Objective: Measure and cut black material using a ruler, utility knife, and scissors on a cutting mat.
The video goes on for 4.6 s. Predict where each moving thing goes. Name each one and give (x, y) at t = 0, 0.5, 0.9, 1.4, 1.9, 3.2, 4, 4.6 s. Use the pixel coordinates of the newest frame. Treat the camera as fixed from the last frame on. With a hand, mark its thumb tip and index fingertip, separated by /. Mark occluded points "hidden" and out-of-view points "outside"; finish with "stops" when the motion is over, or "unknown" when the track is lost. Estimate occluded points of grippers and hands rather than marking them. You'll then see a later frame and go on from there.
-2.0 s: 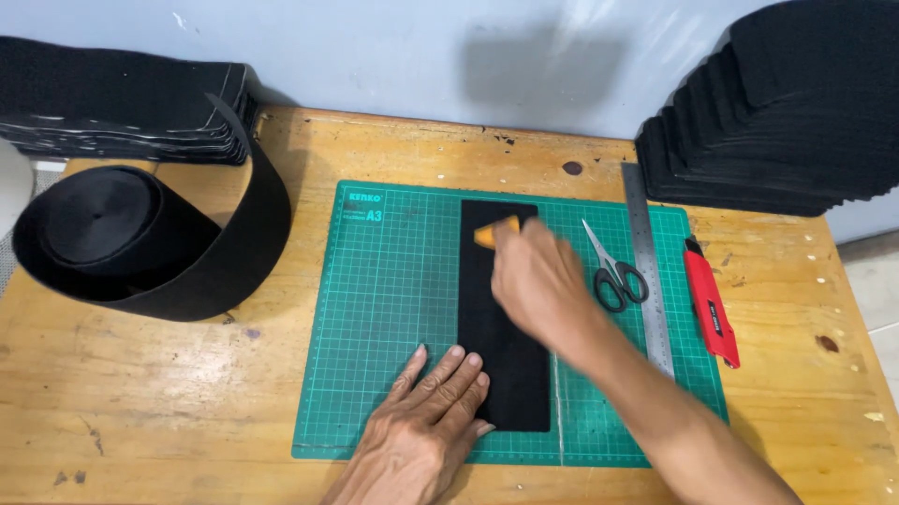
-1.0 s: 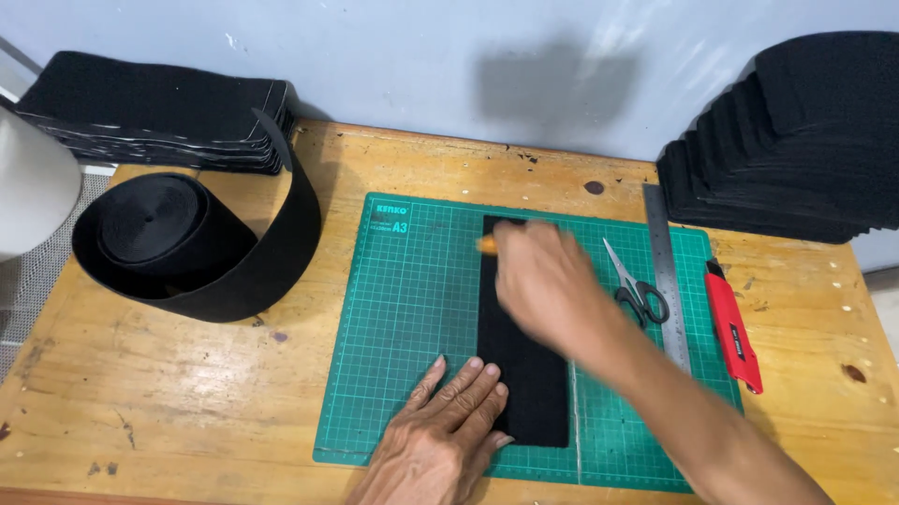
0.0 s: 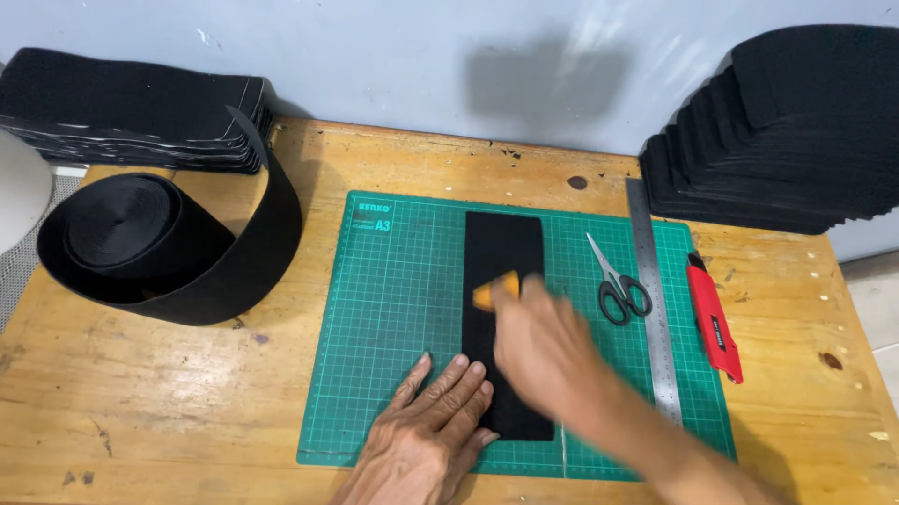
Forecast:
black rectangular fabric piece: (489, 325) (503, 320) (508, 323) (505, 324) (505, 324) (503, 329) (486, 331) (490, 344)
orange plastic scraper: (494, 292) (523, 343) (515, 228) (513, 220) (613, 268) (550, 363) (501, 266) (470, 247)
left hand: (494, 428)/(490, 388) (494, 429)/(489, 384) (494, 432)/(490, 387) (493, 430)/(488, 388) (439, 325)/(505, 287) (528, 447)/(504, 386) (511, 428)/(498, 390) (504, 429)/(488, 395)
right hand: (516, 316)/(491, 296) (543, 384)/(524, 341) (539, 230)/(534, 249) (532, 223)/(531, 237) (620, 282)/(611, 269) (563, 395)/(536, 358) (517, 291)/(493, 260) (487, 272)/(466, 258)

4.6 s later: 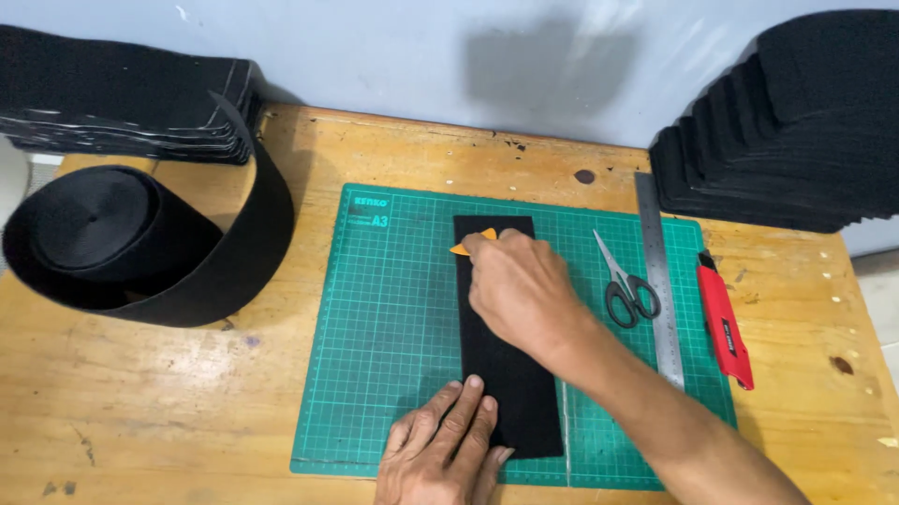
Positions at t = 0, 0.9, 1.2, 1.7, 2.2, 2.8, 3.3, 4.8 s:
black rectangular fabric piece: (494, 345) (488, 341) (504, 333) (505, 332) (500, 332) (501, 331) (508, 331) (415, 216)
orange plastic scraper: (473, 243) (502, 313) (473, 199) (487, 200) (519, 241) (533, 261) (673, 250) (748, 295)
left hand: (510, 434)/(494, 400) (513, 435)/(492, 399) (511, 436)/(493, 402) (512, 434)/(495, 400) (508, 434)/(493, 402) (510, 434)/(492, 400) (544, 420)/(472, 398) (393, 209)/(381, 171)
right hand: (492, 269)/(469, 253) (516, 352)/(491, 312) (508, 219)/(486, 204) (515, 214)/(495, 207) (531, 259)/(511, 238) (548, 290)/(524, 258) (650, 264)/(665, 255) (740, 307)/(764, 282)

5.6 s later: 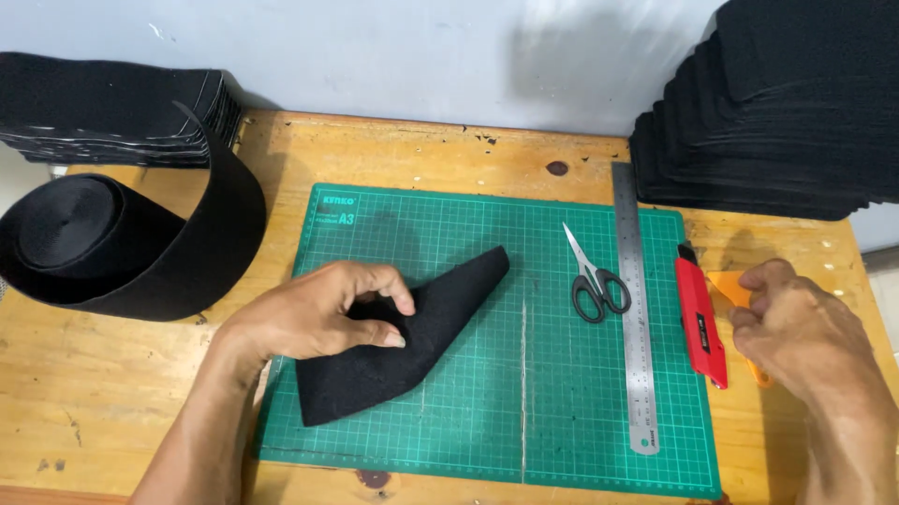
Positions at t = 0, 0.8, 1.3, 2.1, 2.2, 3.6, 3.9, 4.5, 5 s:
black rectangular fabric piece: (400, 348) (476, 265) (453, 281) (454, 306) (456, 306) (466, 306) (476, 309) (467, 315) (461, 345)
orange plastic scraper: (733, 292) (735, 295) (741, 306) (751, 322) stops
left hand: (401, 342)/(409, 319) (444, 286)/(453, 288) (420, 352)/(459, 332) (361, 303)/(351, 238) (355, 288)/(354, 240) (346, 333)/(364, 275) (344, 334)/(363, 274) (343, 340)/(364, 280) (334, 371)/(355, 310)
right hand: (745, 312)/(750, 284) (741, 308)/(752, 287) (687, 282)/(680, 274) (550, 346)/(544, 328) (545, 359)/(550, 336) (555, 339)/(555, 329) (575, 354)/(573, 333) (556, 348)/(553, 332) (560, 383)/(556, 362)

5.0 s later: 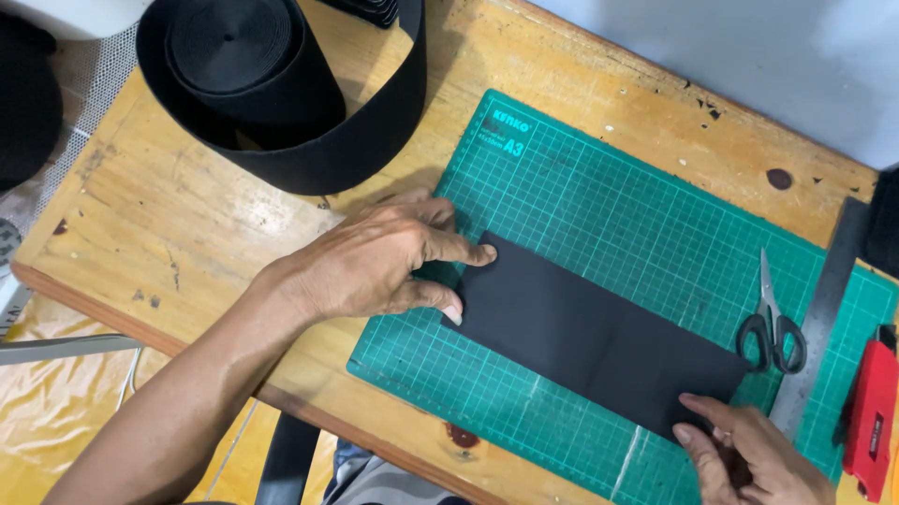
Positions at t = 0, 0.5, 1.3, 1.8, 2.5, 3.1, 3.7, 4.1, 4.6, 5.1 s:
left hand: (454, 316)/(491, 256) (449, 327)/(487, 269) (455, 334)/(488, 268) (449, 331)/(486, 274) (449, 329)/(484, 267) (451, 324)/(476, 265) (453, 319)/(480, 265) (445, 319)/(475, 263) (440, 322)/(471, 268) (443, 320)/(476, 275)
right hand: (680, 415)/(679, 390) (678, 428)/(683, 404) (687, 424)/(684, 405) (685, 433)/(692, 415) (685, 435)/(692, 409) (685, 421)/(688, 403) (689, 429)/(690, 403) (682, 431)/(695, 404) (690, 437)/(711, 420) (712, 454)/(705, 428)

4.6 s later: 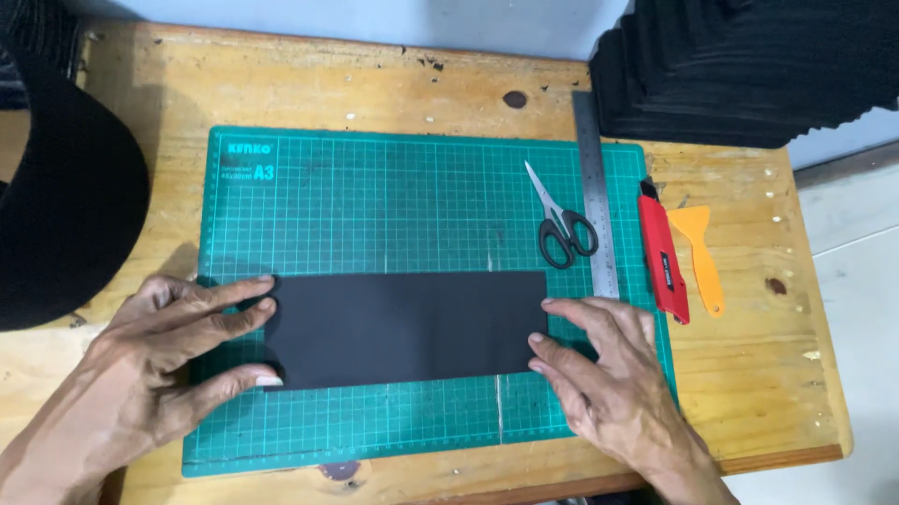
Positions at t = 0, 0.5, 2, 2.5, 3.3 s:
black rectangular fabric piece: (407, 327) (409, 327) (406, 324) (458, 327) (398, 306)
left hand: (257, 382)/(268, 312) (258, 378)/(274, 318) (264, 378)/(273, 306) (444, 343)/(448, 318) (525, 362)/(542, 315)
right hand: (533, 359)/(529, 339) (550, 364)/(540, 345) (517, 356)/(521, 318) (521, 359)/(526, 319) (607, 315)/(599, 292)

